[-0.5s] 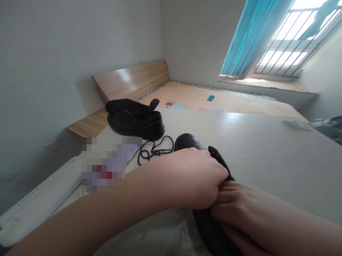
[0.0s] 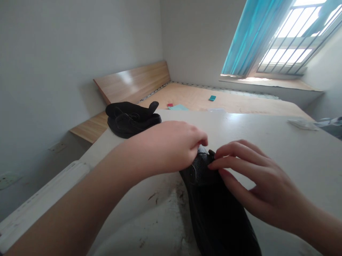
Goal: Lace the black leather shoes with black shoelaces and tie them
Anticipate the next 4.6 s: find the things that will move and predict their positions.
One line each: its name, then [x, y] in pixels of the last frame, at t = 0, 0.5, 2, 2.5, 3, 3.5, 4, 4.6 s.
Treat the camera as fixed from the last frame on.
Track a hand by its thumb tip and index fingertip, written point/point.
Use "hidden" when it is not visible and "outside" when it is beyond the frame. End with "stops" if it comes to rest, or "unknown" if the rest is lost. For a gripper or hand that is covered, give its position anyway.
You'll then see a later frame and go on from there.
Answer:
black leather shoe: [214, 199] [216, 187] [218, 195] stops
black shoelace: [156, 155] [159, 155] hidden hidden hidden [238, 95] [196, 101] [259, 134]
left hand: [197, 148]/[204, 155] [170, 141]/[166, 141] [201, 149]/[204, 156] [208, 146]/[215, 155] [245, 168]/[281, 189] [170, 76]/[173, 42] unknown
right hand: [223, 171]/[211, 175] [225, 167]/[220, 171] unknown

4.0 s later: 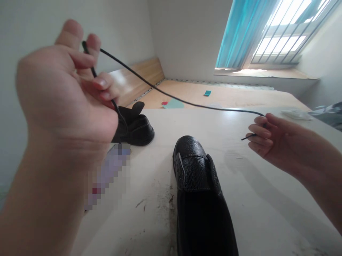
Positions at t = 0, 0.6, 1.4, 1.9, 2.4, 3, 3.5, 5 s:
black shoelace: [174, 98] [236, 135] [232, 138] [223, 144] [221, 143] [220, 148] [226, 185] [147, 170]
right hand: [259, 112]/[266, 123] [251, 140]/[251, 157] [236, 140]/[228, 153] [221, 155]/[217, 145] [218, 159]/[217, 170] [217, 160]/[220, 174] [216, 163]/[228, 176] [208, 163]/[222, 175]

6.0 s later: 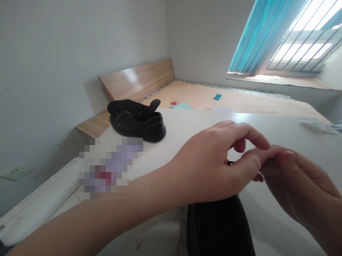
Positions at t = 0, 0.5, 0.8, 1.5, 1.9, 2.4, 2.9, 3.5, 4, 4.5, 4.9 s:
black leather shoe: [216, 217] [216, 217] [216, 217] [216, 217] [216, 217] [216, 217] [216, 217] [216, 217] [216, 217] [219, 201] [218, 202]
black shoelace: [230, 163] [251, 138] [261, 154] [252, 189] [240, 162] [243, 170] [245, 165] [256, 172] [259, 159] [256, 181] [254, 182]
left hand: [265, 154]/[269, 153] [286, 157]/[329, 118] outside [248, 160]/[228, 164] [220, 149]/[207, 159] [246, 173]/[234, 178] [235, 163]/[214, 177] [249, 167]/[235, 179] [259, 136]/[231, 148] [190, 159]/[175, 167] [194, 157]/[183, 167]
right hand: [273, 154]/[253, 168] [230, 188]/[235, 193] [231, 183]/[240, 212] unknown

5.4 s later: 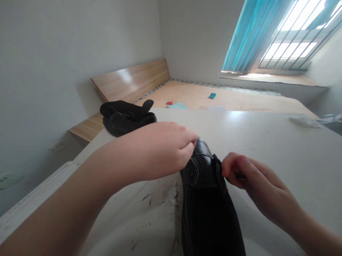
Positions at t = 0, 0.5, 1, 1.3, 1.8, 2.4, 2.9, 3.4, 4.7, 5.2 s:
black shoelace: [240, 176] [240, 176] [239, 175] [240, 176] [255, 190] [205, 177] [217, 152] [219, 156] hidden hidden
left hand: [188, 145]/[181, 160] [193, 158]/[176, 173] [178, 164]/[166, 177] [185, 162]/[177, 173] [200, 164]/[176, 181] [181, 158]/[168, 178] [199, 159]/[185, 162] [214, 148]/[201, 161] [232, 149]/[228, 161] [242, 161]/[242, 168]
right hand: [235, 154]/[226, 181] [235, 153]/[225, 180] [235, 153]/[224, 180] [236, 153]/[226, 181] [217, 171]/[206, 167] [199, 166]/[198, 171] [220, 140]/[235, 156] [213, 147]/[218, 149] [218, 134]/[212, 141] unknown

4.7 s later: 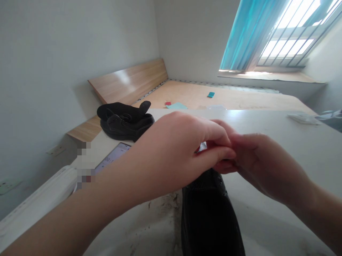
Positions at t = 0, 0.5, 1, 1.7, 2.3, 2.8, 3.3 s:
black shoelace: hidden hidden [216, 155] [221, 162] [216, 166] hidden hidden
left hand: [229, 150]/[226, 162] [240, 163]/[241, 169] [234, 120]/[218, 130] [242, 130]/[237, 144] [238, 134]/[224, 148] [238, 136]/[219, 147] [237, 136]/[218, 147]

